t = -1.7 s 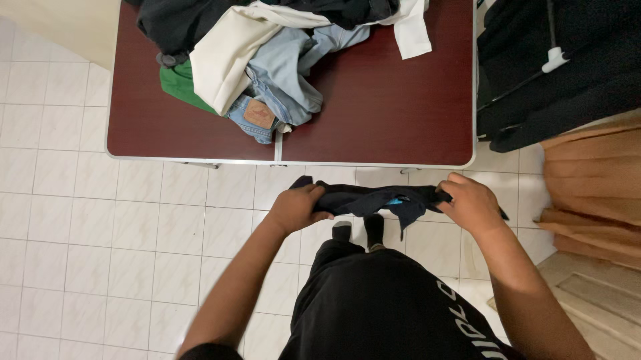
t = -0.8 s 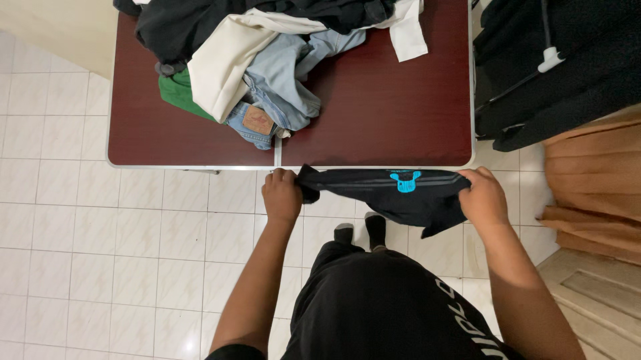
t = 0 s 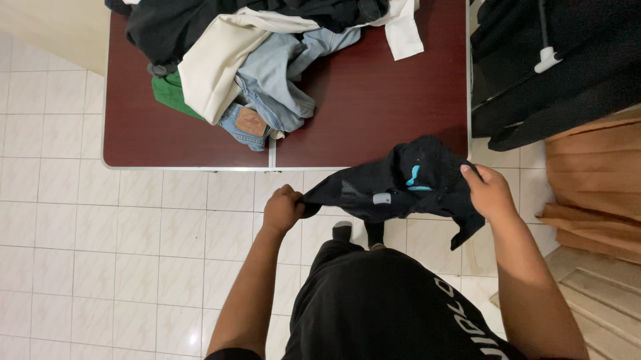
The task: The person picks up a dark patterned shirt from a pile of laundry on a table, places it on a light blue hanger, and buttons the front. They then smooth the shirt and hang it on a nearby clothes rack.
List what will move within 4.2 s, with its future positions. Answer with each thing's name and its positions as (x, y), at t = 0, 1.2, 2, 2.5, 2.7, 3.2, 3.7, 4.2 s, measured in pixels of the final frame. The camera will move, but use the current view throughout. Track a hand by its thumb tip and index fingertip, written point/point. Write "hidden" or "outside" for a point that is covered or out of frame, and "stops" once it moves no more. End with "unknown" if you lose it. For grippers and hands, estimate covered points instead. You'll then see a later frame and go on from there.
dark patterned shirt: (401, 188) (396, 189) (398, 203) (398, 208) (412, 212) (414, 188) (390, 184) (393, 183)
left hand: (300, 206)/(301, 201) (313, 225)/(300, 210) (372, 214)/(377, 196) (374, 210)/(384, 180) (375, 210)/(377, 198) (372, 195)/(370, 196) (358, 184)/(354, 177) (349, 182)/(346, 179)
right hand: (464, 167)/(459, 170) (441, 183)/(434, 188) (423, 225)/(422, 219) (432, 234)/(426, 230) (454, 211)/(446, 214) (460, 181)/(452, 181) (455, 184)/(451, 175) (444, 187)/(438, 184)

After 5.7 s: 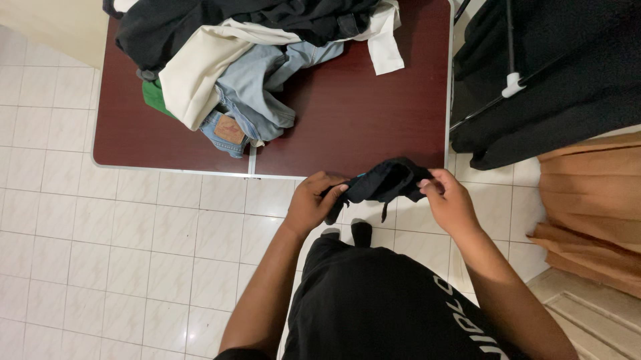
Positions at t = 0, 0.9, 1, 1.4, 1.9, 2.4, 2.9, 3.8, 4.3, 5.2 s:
dark patterned shirt: (385, 182) (375, 183) (374, 176) (354, 142) (349, 134) (353, 128) (352, 128) (352, 132) (353, 142) (365, 140)
left hand: (345, 189)/(346, 181) (340, 177)/(342, 174) (335, 171)/(339, 166) (317, 120)/(317, 118) (311, 102)/(311, 104) (330, 105)/(329, 89) (330, 99)/(329, 87) (332, 102)/(328, 97) (328, 111)/(325, 102) (340, 140)/(339, 129)
right hand: (426, 183)/(423, 175) (406, 178)/(417, 159) (407, 166)/(408, 154) (389, 120)/(387, 115) (383, 112)/(381, 119) (379, 105)/(377, 117) (371, 109)/(372, 122) (375, 122)/(385, 105) (380, 121)/(385, 106) (394, 136)/(400, 128)

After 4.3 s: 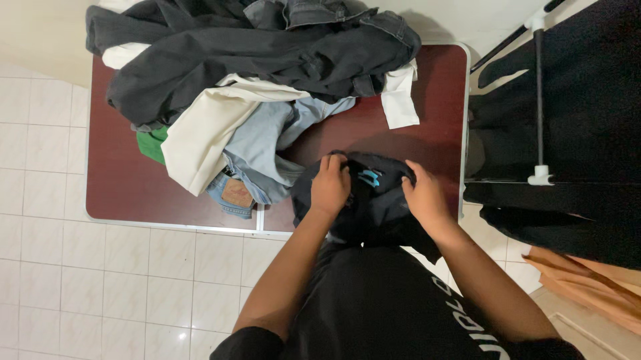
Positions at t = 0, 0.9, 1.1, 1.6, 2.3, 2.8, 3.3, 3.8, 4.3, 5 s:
dark patterned shirt: (375, 202) (386, 196) (394, 198) (368, 205) stops
left hand: (348, 170)/(343, 160) (360, 196)/(357, 182) (373, 199)/(373, 184) (475, 233)/(473, 215) outside outside outside outside outside outside
right hand: (403, 177)/(408, 160) (418, 194)/(424, 182) (438, 196)/(445, 181) (566, 262)/(579, 249) outside outside outside outside outside outside

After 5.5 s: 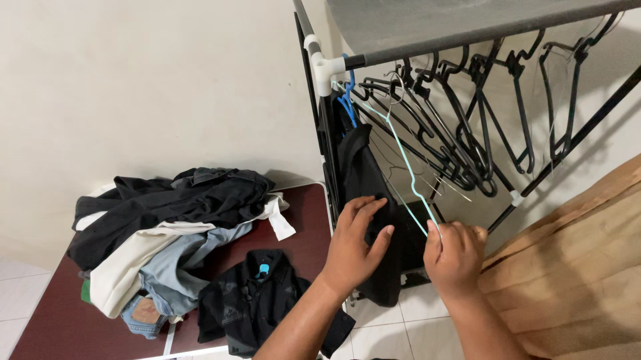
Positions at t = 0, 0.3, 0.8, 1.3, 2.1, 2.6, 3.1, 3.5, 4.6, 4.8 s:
light blue hanger: (403, 168) (406, 185) (413, 224) (424, 279) (425, 289) (419, 302) (418, 318) (435, 331) outside (399, 350)
left hand: (390, 229)/(381, 199) (390, 232)/(383, 203) (389, 242)/(382, 214) (400, 276)/(394, 268) (429, 301)/(433, 300) (430, 321)/(432, 320) (433, 343)/(434, 344) (457, 358)/(458, 359) outside outside
right hand: (430, 222)/(434, 232) (432, 240)/(436, 248) (440, 275)/(444, 281) (448, 320)/(453, 326) outside outside outside outside outside outside

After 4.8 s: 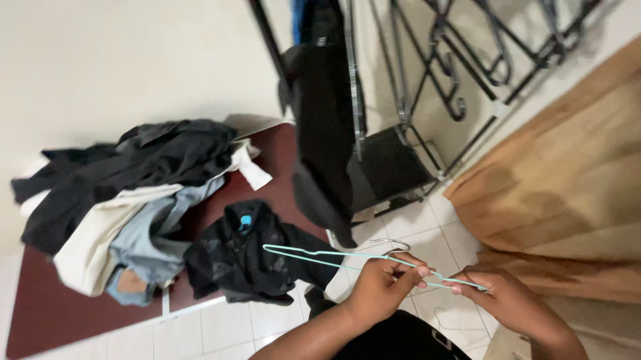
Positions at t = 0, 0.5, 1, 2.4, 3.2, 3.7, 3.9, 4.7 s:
dark patterned shirt: (252, 254) (252, 254) (252, 254) (252, 254) (252, 254) (252, 254) (252, 254) (262, 241)
light blue hanger: (376, 264) (318, 275) (275, 283) (171, 239) (179, 240) (202, 234) (220, 220) (261, 203)
left hand: (424, 272)/(428, 274) (353, 268)/(358, 265) (302, 276)/(306, 272) (187, 239)/(193, 239) (197, 247)/(202, 247) (222, 235)/(231, 237) (229, 239)/(235, 241) (240, 236)/(242, 238)
right hand: (454, 291)/(455, 287) (396, 270)/(394, 268) (345, 274)/(347, 270) (214, 248)/(217, 246) (200, 253)/(208, 250) (226, 237)/(227, 231) (246, 219)/(250, 213) (284, 196)/(286, 190)

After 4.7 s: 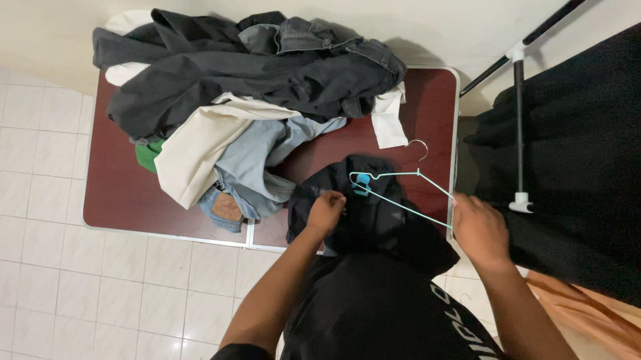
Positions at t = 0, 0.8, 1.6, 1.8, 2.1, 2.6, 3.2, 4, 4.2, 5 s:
light blue hanger: (411, 192) (406, 193) (385, 185) (390, 188) (387, 191) (395, 188) (383, 190) (379, 194) (379, 196) (386, 192)
left hand: (343, 199)/(341, 198) (351, 188)/(338, 188) (345, 185)/(339, 185) (342, 185)/(337, 184) (348, 189)/(343, 186) (348, 188)/(341, 185) (350, 185)/(341, 177) (350, 186)/(345, 178) (346, 186)/(342, 180) (350, 186)/(348, 181)
right hand: (457, 205)/(456, 193) (444, 196)/(443, 190) (423, 182)/(419, 176) (431, 183)/(427, 178) (426, 182)/(423, 178) (436, 180)/(432, 177) (421, 183)/(417, 181) (415, 188)/(412, 184) (416, 190)/(411, 184) (432, 182)/(421, 178)

